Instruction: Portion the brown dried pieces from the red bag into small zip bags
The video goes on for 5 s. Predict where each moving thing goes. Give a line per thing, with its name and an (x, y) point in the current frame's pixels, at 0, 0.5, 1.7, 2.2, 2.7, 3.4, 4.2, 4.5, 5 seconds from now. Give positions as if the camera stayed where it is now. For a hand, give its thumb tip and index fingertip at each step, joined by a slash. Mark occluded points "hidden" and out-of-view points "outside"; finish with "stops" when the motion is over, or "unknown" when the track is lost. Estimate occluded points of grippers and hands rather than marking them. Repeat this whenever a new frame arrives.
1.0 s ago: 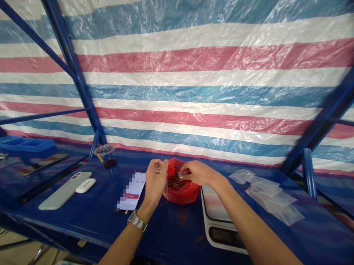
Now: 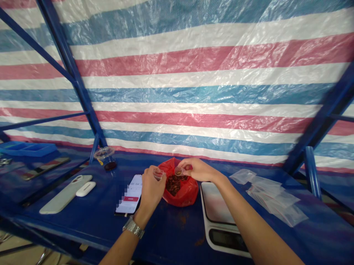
small clear zip bag with brown pieces: (158, 174) hidden (210, 192) (226, 200) stops
small clear scoop cup: (179, 171) (169, 168) (179, 178) stops
right hand: (183, 173)/(177, 171) (174, 168)/(164, 166) (221, 181)/(220, 175) (236, 187)/(230, 183) (241, 183)/(234, 180) (252, 179)/(244, 177) stops

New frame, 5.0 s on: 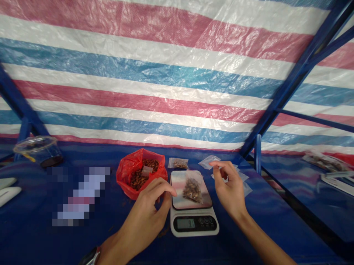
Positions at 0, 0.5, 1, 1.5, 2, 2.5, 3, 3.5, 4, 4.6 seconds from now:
small clear zip bag with brown pieces: (192, 188) (192, 188) (192, 188) (192, 188) (178, 188) (177, 189) (176, 191) (176, 190) (165, 196) (137, 177)
left hand: (168, 192)/(176, 199) (169, 191)/(176, 199) (168, 191)/(176, 198) (170, 190)/(177, 198) (174, 184)/(177, 181) (175, 183)/(177, 188) (174, 181)/(179, 179) (173, 184)/(178, 174) (163, 183)/(173, 188) (149, 181)/(157, 180)
right hand: (215, 166)/(209, 165) (214, 166)/(208, 165) (209, 167)/(202, 165) (200, 175)/(197, 174) (187, 178)/(185, 172) (187, 175)/(188, 171) (184, 175)/(186, 169) (180, 178)/(181, 168) (179, 185)/(180, 188) (147, 168)/(144, 170)

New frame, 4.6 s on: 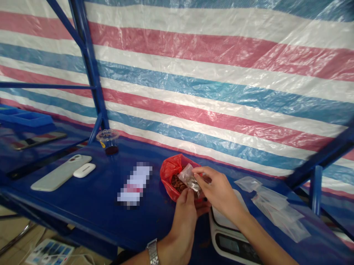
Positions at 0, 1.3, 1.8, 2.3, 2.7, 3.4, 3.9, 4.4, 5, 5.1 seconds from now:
small clear zip bag with brown pieces: (190, 180) (173, 169) (181, 174) (183, 175) (182, 174) (180, 170) (189, 169) (236, 205) (235, 209) (235, 209)
small clear scoop cup: hidden (188, 173) (192, 166) (193, 168) (189, 166) hidden hidden hidden hidden hidden
left hand: (195, 186)/(199, 187) (175, 173)/(175, 169) (184, 176)/(182, 174) (189, 177)/(187, 170) (189, 175)/(184, 166) (186, 171)/(181, 161) (194, 176)/(188, 159) (192, 173)/(193, 167) (198, 176)/(200, 176) (199, 177)/(201, 178)
right hand: (196, 173)/(191, 174) (193, 175)/(187, 171) (198, 169)/(192, 164) (201, 171)/(189, 167) (197, 168)/(185, 167) (190, 166)/(186, 167) (198, 160)/(194, 163) (236, 182)/(232, 186) (250, 185)/(241, 184) (250, 186)/(241, 184)

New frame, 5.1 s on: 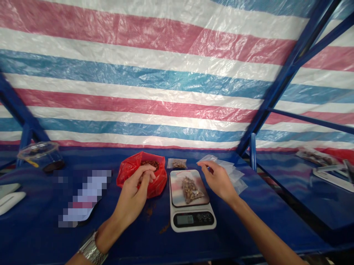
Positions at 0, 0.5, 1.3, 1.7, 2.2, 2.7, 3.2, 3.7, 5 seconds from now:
small clear zip bag with brown pieces: (191, 188) (191, 188) (191, 188) (191, 188) (191, 188) (191, 189) (158, 173) (144, 179) (189, 186)
left hand: (149, 171)/(155, 171) (151, 172)/(156, 174) (150, 172)/(155, 175) (150, 172)/(155, 175) (150, 172)/(155, 175) (155, 174)/(160, 178) (156, 175)/(158, 172) (141, 180)/(147, 180) (170, 179)/(173, 169)
right hand: (201, 164)/(196, 165) (197, 167)/(191, 169) (198, 170)/(187, 168) (197, 170)/(185, 169) (193, 169)/(184, 169) (189, 170)/(186, 172) (154, 160)/(152, 155) (139, 170)/(137, 168) (202, 168)/(197, 165)

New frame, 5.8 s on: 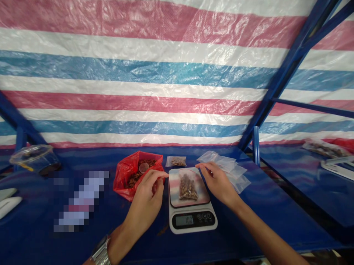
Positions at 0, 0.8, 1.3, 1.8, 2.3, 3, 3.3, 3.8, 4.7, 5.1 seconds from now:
small clear zip bag with brown pieces: (188, 186) (188, 186) (173, 186) (172, 187) (177, 185) (180, 189) (181, 185) (189, 162) stops
small empty clear zip bag: (207, 157) (207, 157) (207, 157) (207, 157) (207, 157) (207, 157) (207, 157) (199, 164) (179, 182) (174, 180)
left hand: (162, 178)/(169, 178) (163, 179)/(172, 181) (169, 177)/(171, 177) (168, 178)/(170, 178) (172, 178)/(173, 178) (173, 180)/(174, 182) (167, 176)/(168, 173) (150, 171)/(154, 163) (182, 194)/(167, 162) (171, 195)/(163, 168)
right hand: (201, 166)/(195, 167) (193, 169)/(189, 169) (181, 172)/(180, 164) (179, 175)/(179, 158) (181, 174)/(180, 164) (175, 180)/(174, 168) (183, 168)/(183, 161) (194, 144)/(190, 146) (182, 178)/(179, 167) (167, 180)/(164, 170)

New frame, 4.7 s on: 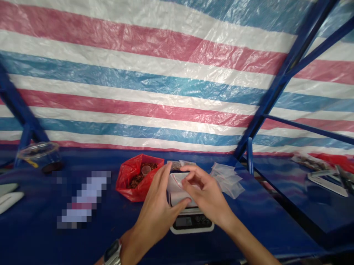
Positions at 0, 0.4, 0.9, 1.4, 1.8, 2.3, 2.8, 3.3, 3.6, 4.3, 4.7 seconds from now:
small clear scoop cup: (146, 170) (146, 170) (146, 170) (148, 174) (149, 179) (154, 172) (152, 176) (153, 177) (154, 177) (155, 177) (151, 172)
small empty clear zip bag: (178, 185) (169, 185) (123, 177) (120, 176) (120, 173) (126, 176) (128, 179) (127, 176) (127, 175) (123, 173) (110, 169)
red plastic bag of dried pieces: (139, 177) (139, 177) (139, 177) (144, 184) (145, 183) (149, 185) (150, 185) (149, 188) (150, 188) (147, 186) (144, 184)
left hand: (183, 194)/(171, 164) (172, 195)/(167, 170) (129, 174)/(123, 170) (127, 173)/(127, 171) (127, 174)/(127, 168) (134, 175)/(138, 169) (135, 176)/(138, 171) (133, 174)/(137, 172) (135, 174)/(138, 170) (135, 172)/(134, 166) (127, 165)/(120, 158)
right hand: (184, 179)/(181, 170) (170, 180)/(168, 171) (140, 190)/(141, 197) (145, 178)/(145, 173) (152, 182)/(138, 180) (153, 176)/(153, 170) (160, 177)/(152, 175) (160, 180)/(153, 177) (156, 182)/(150, 178) (153, 181)/(147, 176) (155, 175)/(150, 172)

